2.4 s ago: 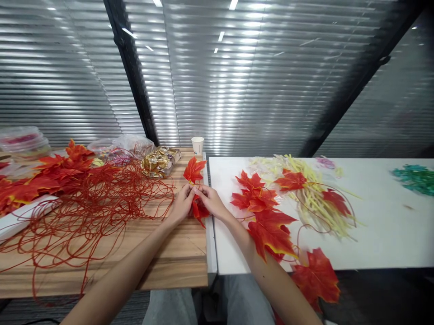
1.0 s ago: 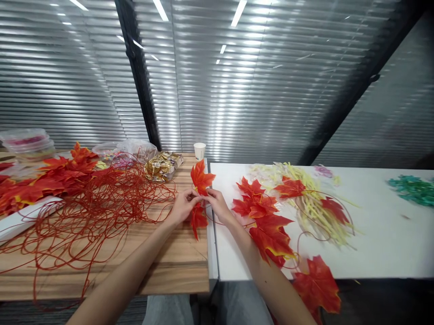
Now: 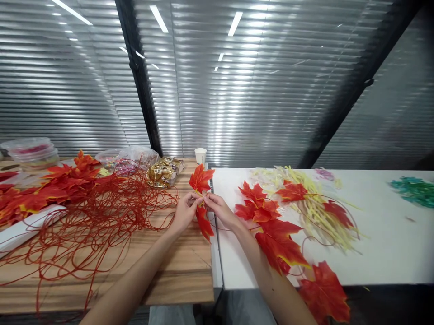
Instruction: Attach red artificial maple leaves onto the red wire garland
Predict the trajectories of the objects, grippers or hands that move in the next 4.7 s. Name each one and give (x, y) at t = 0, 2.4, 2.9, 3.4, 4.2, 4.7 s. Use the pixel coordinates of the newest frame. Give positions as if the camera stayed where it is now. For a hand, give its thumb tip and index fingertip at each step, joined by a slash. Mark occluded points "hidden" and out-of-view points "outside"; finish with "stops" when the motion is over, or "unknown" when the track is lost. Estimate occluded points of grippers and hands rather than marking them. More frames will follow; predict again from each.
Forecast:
red artificial maple leaf: (201, 179) hidden hidden (216, 179) (212, 186) (213, 190)
red wire garland with maple leaves: (204, 223) (234, 195) (223, 196) (209, 198) (222, 209) (209, 218)
left hand: (204, 199)/(202, 201) (193, 201)/(192, 204) (207, 208)/(210, 198) (196, 193)/(195, 201) (199, 200)/(201, 199) (198, 197)/(199, 198)

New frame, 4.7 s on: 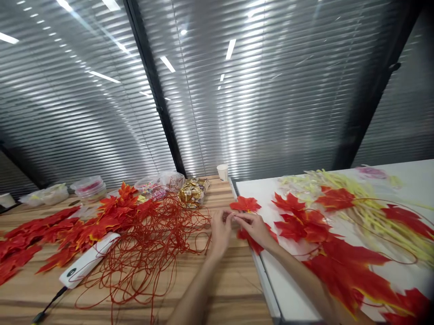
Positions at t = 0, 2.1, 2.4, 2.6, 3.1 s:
red artificial maple leaf: (245, 205) (256, 203) (259, 204) (261, 204) (263, 204)
bunch of red maple leaves: (117, 212) (113, 163) (170, 179) (184, 197) (182, 195)
left hand: (232, 214)/(233, 215) (96, 159)/(93, 161) (157, 178)/(153, 177) (166, 194)/(161, 181) (205, 200)/(204, 201)
right hand: (237, 218)/(232, 218) (243, 211)/(239, 208) stops

